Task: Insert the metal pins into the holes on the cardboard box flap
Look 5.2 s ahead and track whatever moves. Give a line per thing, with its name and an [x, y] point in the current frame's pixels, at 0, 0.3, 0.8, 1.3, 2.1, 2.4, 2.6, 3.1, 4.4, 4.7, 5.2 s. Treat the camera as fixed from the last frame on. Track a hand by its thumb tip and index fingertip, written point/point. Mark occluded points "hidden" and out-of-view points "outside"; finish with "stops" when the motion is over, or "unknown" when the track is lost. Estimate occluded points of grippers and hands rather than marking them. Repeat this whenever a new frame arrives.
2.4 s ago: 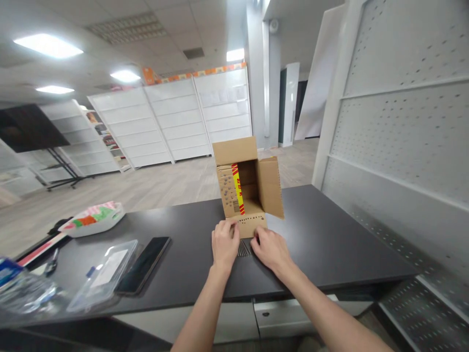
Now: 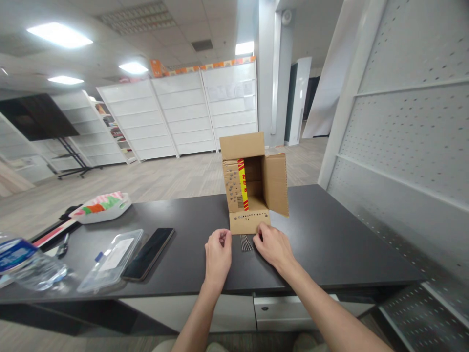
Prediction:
thin metal pin: [227, 232] [226, 229] [235, 212] [238, 211] [242, 212] [244, 213] [244, 214] [242, 216] hidden hidden hidden
left hand: [228, 233]/[230, 234] [227, 229]/[228, 229] [236, 213]/[236, 211] [238, 215]/[238, 211] [241, 216]/[244, 212] [243, 218]/[245, 215] [242, 217]/[246, 215] [240, 217]/[242, 216] [239, 241]/[241, 239] [237, 242]/[241, 239] [233, 239]/[232, 238]

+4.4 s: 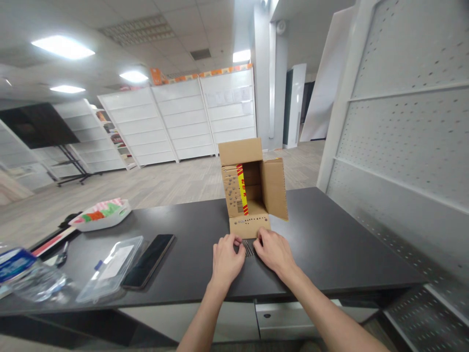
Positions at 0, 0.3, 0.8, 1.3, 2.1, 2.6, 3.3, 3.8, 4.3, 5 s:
thin metal pin: hidden [242, 245] [236, 243] [235, 241] [229, 233] [229, 228] [241, 215] [241, 215] [242, 216] [245, 218]
left hand: [239, 246]/[242, 244] [238, 248]/[241, 244] [234, 244]/[233, 243] [231, 239]/[230, 243] [230, 234]/[228, 233] [228, 232]/[229, 229] [240, 217]/[243, 216] [241, 217]/[243, 216] [241, 217]/[242, 216] [244, 221]/[246, 219]

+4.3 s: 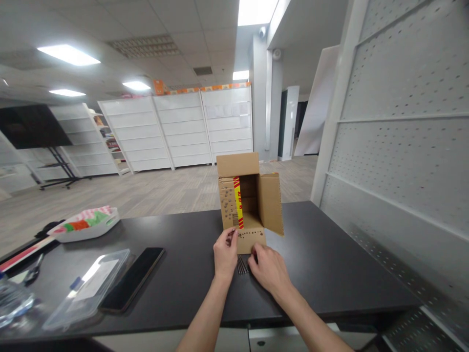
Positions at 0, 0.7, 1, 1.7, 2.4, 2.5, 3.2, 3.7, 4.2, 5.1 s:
left hand: [237, 231]/[237, 230] [239, 235]/[241, 233] [239, 236]/[240, 232] [239, 236]/[241, 236] [241, 238]/[244, 237] [241, 238]/[243, 236] [242, 239]/[245, 236] [239, 252]/[241, 255] [238, 258]/[241, 262] [236, 260]/[241, 261]

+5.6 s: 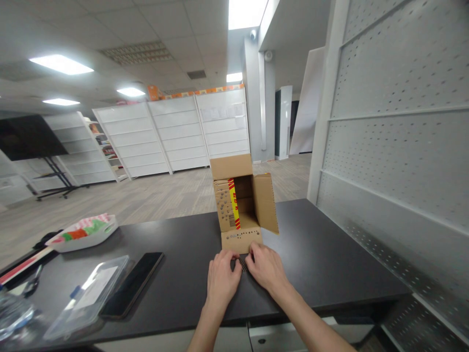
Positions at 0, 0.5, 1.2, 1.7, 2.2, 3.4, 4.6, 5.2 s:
thin metal pin: [237, 259] [232, 258] [230, 256] [224, 251] [225, 247] [227, 247] [239, 236] [237, 235]
left hand: [236, 260]/[239, 260] [230, 260]/[232, 259] [227, 256]/[227, 260] [225, 249]/[225, 253] [226, 248]/[227, 247] [228, 250]/[231, 251] [237, 239]/[241, 236] [235, 238]/[238, 236]

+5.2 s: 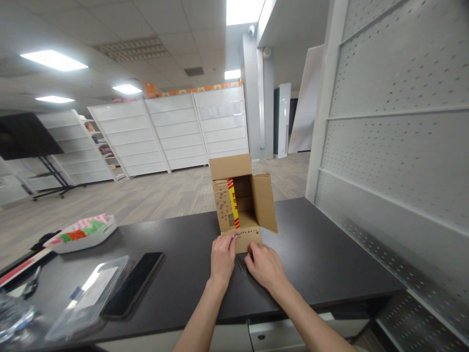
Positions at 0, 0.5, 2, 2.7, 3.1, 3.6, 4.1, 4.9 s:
left hand: [235, 238]/[237, 235] [237, 236]/[240, 234] [234, 240]/[240, 234] [236, 238]/[241, 234] [234, 236]/[237, 235] [232, 251]/[235, 251] [232, 256]/[234, 261] [234, 259]/[237, 259]

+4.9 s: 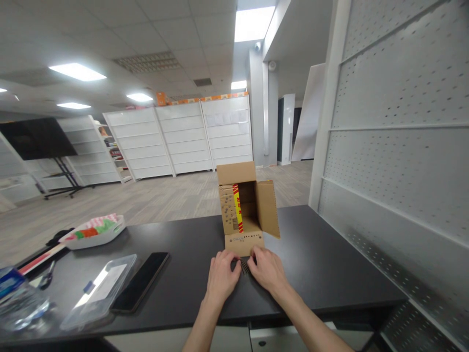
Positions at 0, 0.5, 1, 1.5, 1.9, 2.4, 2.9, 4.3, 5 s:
thin metal pin: hidden hidden hidden hidden [242, 262] [239, 261] [236, 260] [233, 254] [228, 250]
left hand: [237, 261]/[240, 262] [238, 261]/[240, 262] [238, 261]/[240, 262] [239, 260]/[241, 261] [239, 261]/[241, 262] [237, 263]/[241, 263] [234, 260]/[234, 261] [232, 254]/[234, 258] [229, 252]/[229, 251]

